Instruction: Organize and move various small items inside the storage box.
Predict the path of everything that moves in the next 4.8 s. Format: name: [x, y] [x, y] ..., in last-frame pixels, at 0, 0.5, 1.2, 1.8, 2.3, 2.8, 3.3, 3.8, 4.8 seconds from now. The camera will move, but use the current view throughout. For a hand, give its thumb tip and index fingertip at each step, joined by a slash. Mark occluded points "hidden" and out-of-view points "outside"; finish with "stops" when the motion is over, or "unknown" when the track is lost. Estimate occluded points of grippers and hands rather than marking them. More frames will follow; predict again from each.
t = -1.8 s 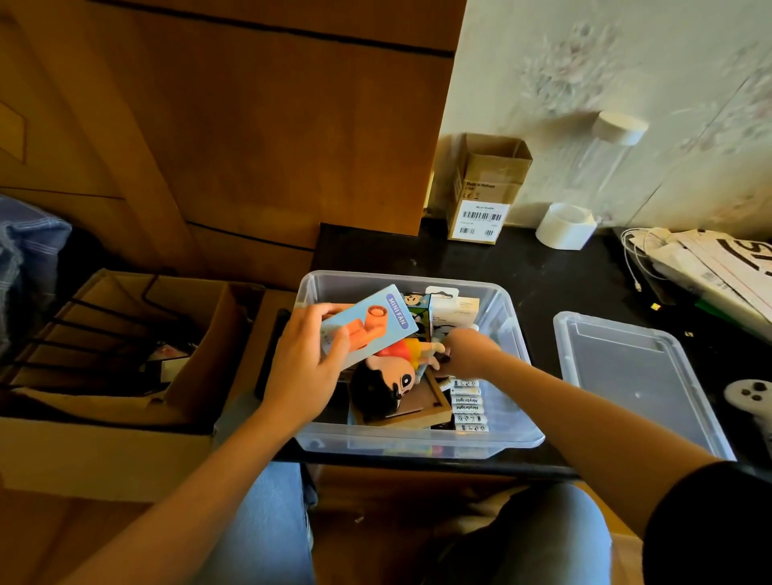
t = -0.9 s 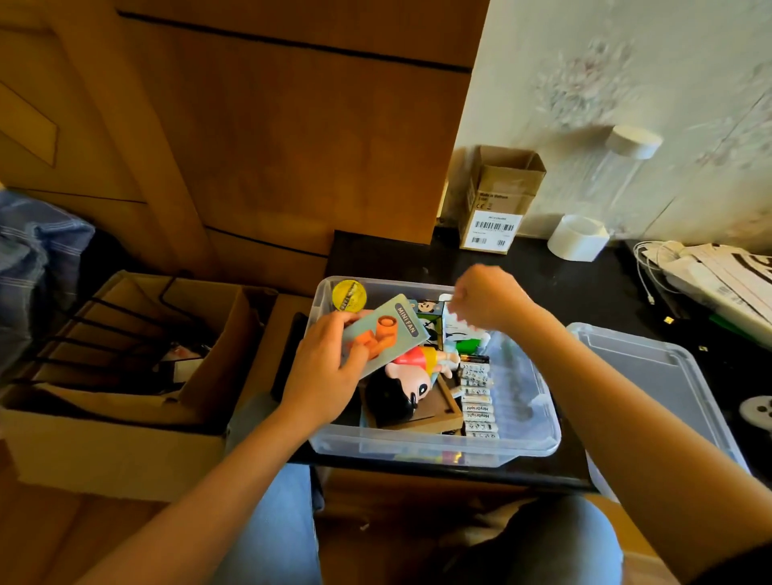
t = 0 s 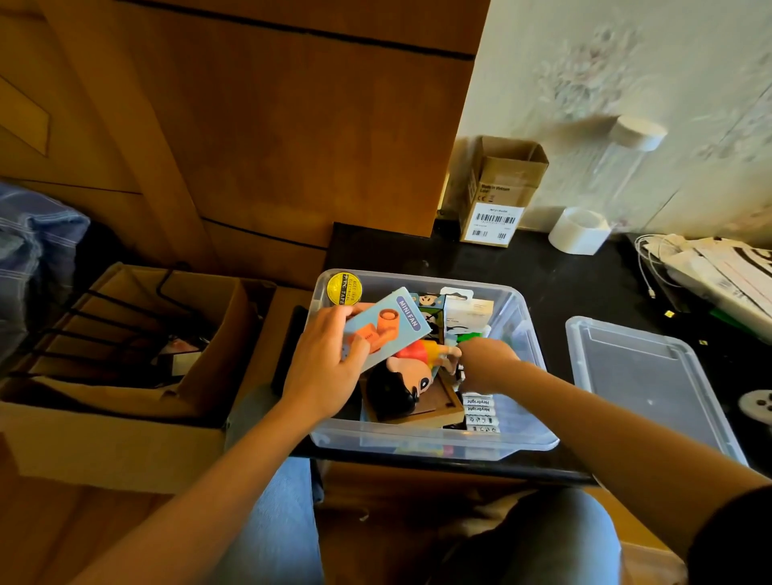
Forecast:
light blue mini fan box: [386, 328] [384, 329] [380, 328] [372, 320] [351, 313] [372, 323] [369, 322] [367, 328] [348, 329]
cartoon boy figurine with red shirt: [410, 369] [410, 369] [410, 369] [410, 369] [402, 365] [405, 362] [470, 362] [471, 369] [472, 379]
wooden picture frame: [425, 403] [425, 403] [425, 403] [425, 403] [425, 403] [425, 403] [425, 403] [410, 395] [429, 349]
left hand: [369, 327]/[364, 308] [369, 327]/[361, 308] [391, 336]/[365, 298] [376, 333]/[348, 287] [337, 313]/[330, 279] [352, 319]/[342, 288] [349, 316]/[344, 292] [336, 311]/[344, 307] [305, 303]/[335, 313]
right hand: [457, 381]/[456, 363] [489, 350]/[488, 342] [486, 334]/[478, 328] [484, 332]/[478, 335] [408, 403]/[417, 359] [389, 390]/[393, 333] [450, 365]/[465, 339] [423, 391]/[410, 362] [455, 359]/[449, 336]

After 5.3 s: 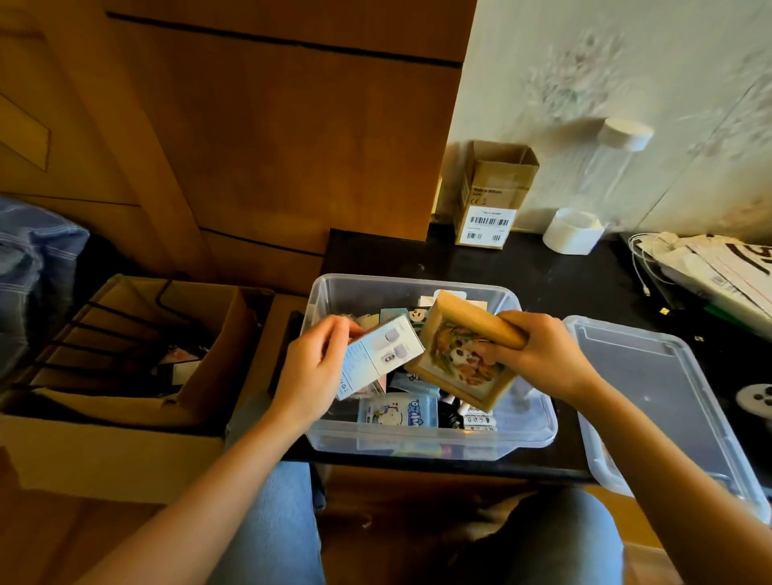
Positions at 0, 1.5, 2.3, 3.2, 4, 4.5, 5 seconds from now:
light blue mini fan box: [378, 353] [400, 396] stops
wooden picture frame: [467, 351] [482, 366] [470, 357] [470, 416] stops
pink box with clear lid: [365, 326] [379, 300] [354, 372] [344, 385] stops
grey handheld mini fan: hidden [373, 322] [373, 322] [373, 322] [373, 303] [416, 345] [416, 345]
left hand: [351, 325]/[364, 338] [390, 295]/[361, 252] [354, 407]/[378, 325] [360, 311]/[362, 305] [327, 319]/[350, 292] [335, 299]/[360, 291] [335, 296]/[361, 291]
right hand: [477, 346]/[486, 340] [488, 367]/[498, 344] [475, 362]/[482, 331] [407, 349]/[408, 356] [381, 312]/[389, 303] [369, 320]/[370, 325] [347, 343]/[345, 335]

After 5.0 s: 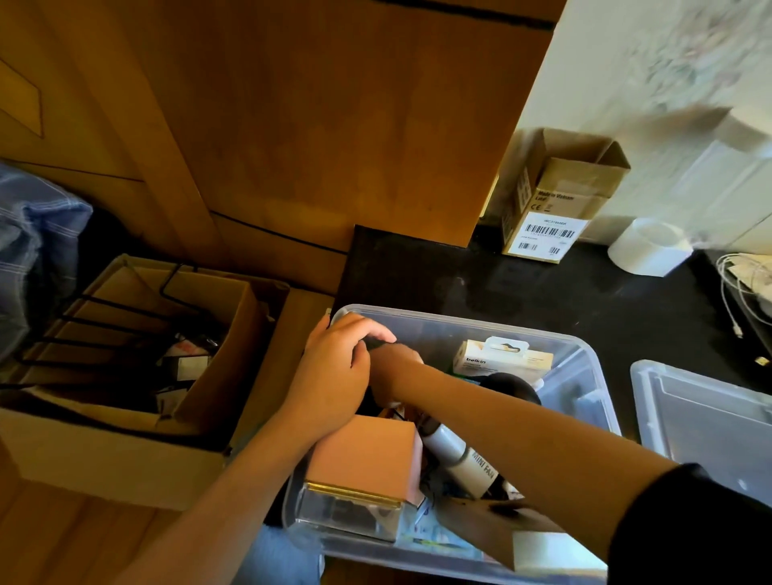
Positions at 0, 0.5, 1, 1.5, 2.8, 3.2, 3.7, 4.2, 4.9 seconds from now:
cartoon boy figurine with red shirt: [509, 396] [509, 396] [522, 423] [423, 343] [388, 333] [381, 329] [376, 327] stops
white AA battery: hidden [478, 349] [611, 373] [529, 422] hidden hidden hidden hidden hidden
left hand: [360, 338]/[394, 338] [395, 331]/[416, 328] [548, 430]/[520, 397] [429, 320]/[407, 299] [405, 341]/[377, 289] [389, 336]/[368, 279] [380, 331]/[360, 276] stops
right hand: [370, 381]/[366, 368] [489, 339]/[491, 336] [603, 342]/[591, 340] [526, 425]/[520, 411] [399, 394]/[396, 394] [386, 403]/[387, 399] [378, 401]/[369, 392] [394, 403]/[386, 409] [366, 389]/[360, 379]

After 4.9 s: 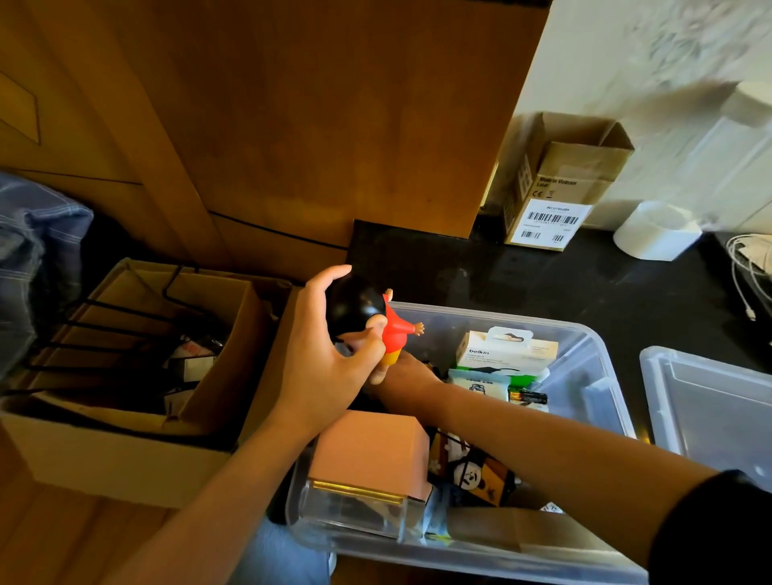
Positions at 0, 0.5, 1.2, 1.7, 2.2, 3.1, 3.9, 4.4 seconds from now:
cartoon boy figurine with red shirt: [373, 318] [361, 309] [378, 319] [402, 339] [413, 349] [411, 344] stops
grey handheld mini fan: [496, 471] [496, 471] [496, 471] [558, 476] [541, 398] [436, 387] stops
black battery: hidden [412, 382] [479, 337] [528, 345] [581, 353] [521, 405] [526, 450] [534, 456]
left hand: [378, 321]/[351, 268] [374, 310]/[327, 259] [393, 323]/[351, 269] [420, 352]/[382, 291] [420, 362]/[397, 299] [424, 358]/[392, 299] stops
right hand: [370, 384]/[363, 374] [408, 392]/[384, 378] [465, 339]/[439, 318] [514, 398]/[533, 395] [533, 334]/[564, 369] [519, 416]/[515, 420] [525, 437]/[520, 406] [500, 429]/[519, 423]

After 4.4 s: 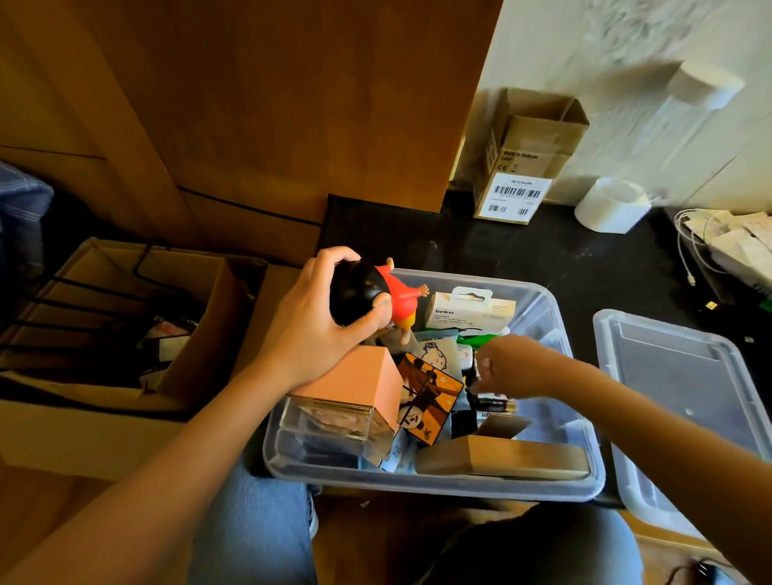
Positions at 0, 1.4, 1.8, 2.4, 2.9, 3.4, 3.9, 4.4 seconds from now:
light blue mini fan box: [390, 450] [390, 450] [390, 450] [377, 457] [410, 485] [430, 510] stops
cartoon boy figurine with red shirt: [376, 296] hidden hidden [372, 329] stops
wooden picture frame: [502, 457] [490, 440] [484, 427] [480, 413] [495, 400] [494, 384] stops
pink box with clear lid: [350, 398] [384, 324] [440, 354] [504, 324] stops
left hand: [385, 307]/[360, 257] [379, 303]/[371, 257] [457, 333]/[427, 266] [381, 454]/[401, 389] [383, 436]/[386, 422] [465, 447]/[468, 456] unknown
right hand: [463, 381]/[481, 377] [480, 448]/[464, 394] [489, 429]/[479, 391] [494, 407]/[496, 370] [513, 408]/[522, 370] [503, 377]/[520, 343] [504, 385]/[517, 350] [503, 384]/[517, 350]

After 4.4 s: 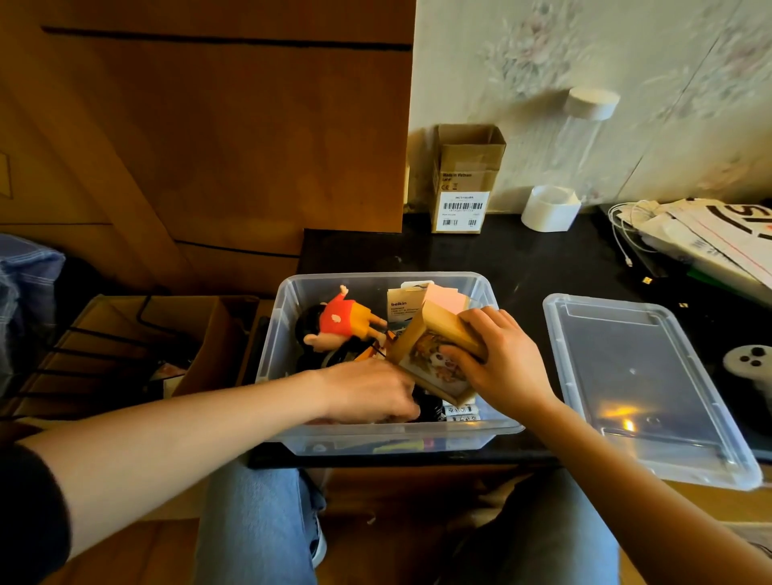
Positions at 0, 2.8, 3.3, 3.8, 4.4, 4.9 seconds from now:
wooden picture frame: [437, 352] [433, 346] [431, 346] [431, 344] [421, 374] [398, 412]
yellow lip balm tube: hidden hidden hidden [414, 413] [343, 362] [350, 358]
right hand: [445, 350]/[454, 321] [445, 351]/[455, 322] [446, 345]/[455, 319] [445, 345]/[457, 321] [433, 365]/[436, 343] [373, 409]/[379, 403]

